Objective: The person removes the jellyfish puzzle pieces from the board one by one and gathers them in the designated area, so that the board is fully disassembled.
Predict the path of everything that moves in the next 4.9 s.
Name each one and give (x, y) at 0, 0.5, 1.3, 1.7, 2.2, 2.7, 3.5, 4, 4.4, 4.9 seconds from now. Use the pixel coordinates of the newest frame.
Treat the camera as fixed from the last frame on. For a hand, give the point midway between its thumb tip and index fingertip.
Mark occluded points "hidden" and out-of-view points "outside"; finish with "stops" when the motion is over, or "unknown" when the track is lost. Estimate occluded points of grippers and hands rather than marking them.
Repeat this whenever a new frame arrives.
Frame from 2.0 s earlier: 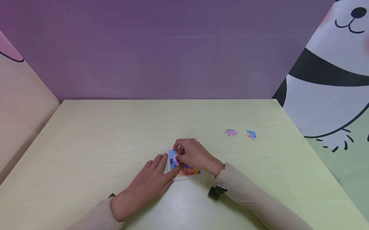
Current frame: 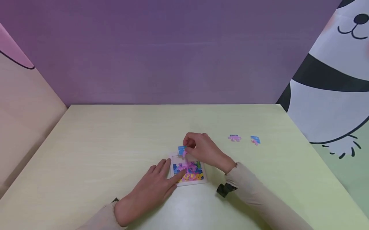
light blue and pink corner puzzle piece: (182, 151) (194, 146) (211, 135) (213, 136) stops
right hand: (192, 148) (203, 142) (219, 132) (222, 133) (223, 133) (220, 131) (202, 159) (203, 167) stops

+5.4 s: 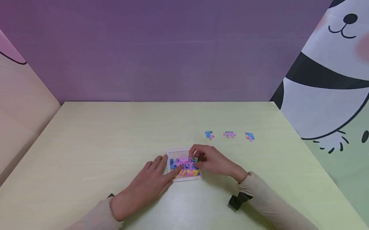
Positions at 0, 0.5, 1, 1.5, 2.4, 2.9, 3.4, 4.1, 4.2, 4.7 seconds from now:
pink and green edge puzzle piece: (193, 162) (192, 161) (192, 162) (193, 162) (196, 152) (212, 147) (229, 148) (246, 147) (247, 148) (251, 150)
right hand: (200, 161) (199, 160) (200, 160) (201, 160) (204, 150) (220, 145) (235, 146) (252, 145) (254, 145) (258, 146)

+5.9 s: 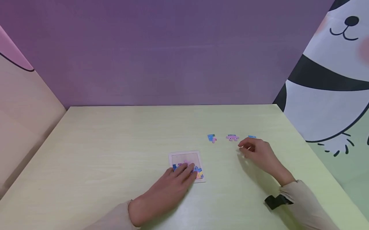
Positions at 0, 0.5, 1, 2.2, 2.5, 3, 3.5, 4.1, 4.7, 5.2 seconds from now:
left hand: (195, 176) (198, 178) (196, 180) (199, 185) (200, 182) (199, 182) (192, 183) (190, 184) (193, 184) (194, 186)
right hand: (244, 147) (205, 154) (199, 158) (196, 161) (196, 161) (195, 161) (192, 165) (191, 165) (192, 164) (194, 163)

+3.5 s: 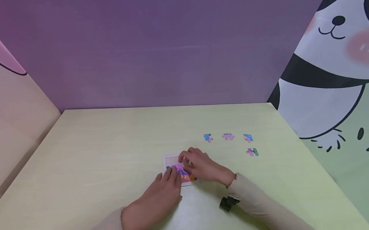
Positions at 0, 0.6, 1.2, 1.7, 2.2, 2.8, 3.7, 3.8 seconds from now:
pink and purple center puzzle piece: (180, 168) (180, 169) (182, 168) (183, 166) (184, 164) (204, 154) (227, 143) hidden
right hand: (189, 164) (188, 165) (188, 164) (191, 162) (192, 159) (209, 149) (233, 140) unknown

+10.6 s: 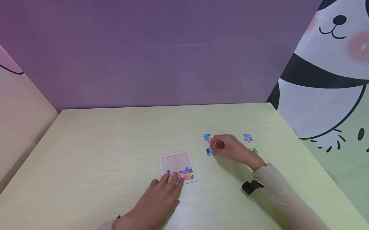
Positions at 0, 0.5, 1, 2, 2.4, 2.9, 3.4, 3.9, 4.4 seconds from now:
blue and yellow corner puzzle piece: (189, 174) (189, 174) (189, 174) (189, 174) (190, 174) (189, 173) (194, 167) (213, 164) (237, 158)
right hand: (218, 149) (219, 149) (207, 154) (194, 172) (196, 172) (196, 172) (200, 163) (219, 161) (241, 155)

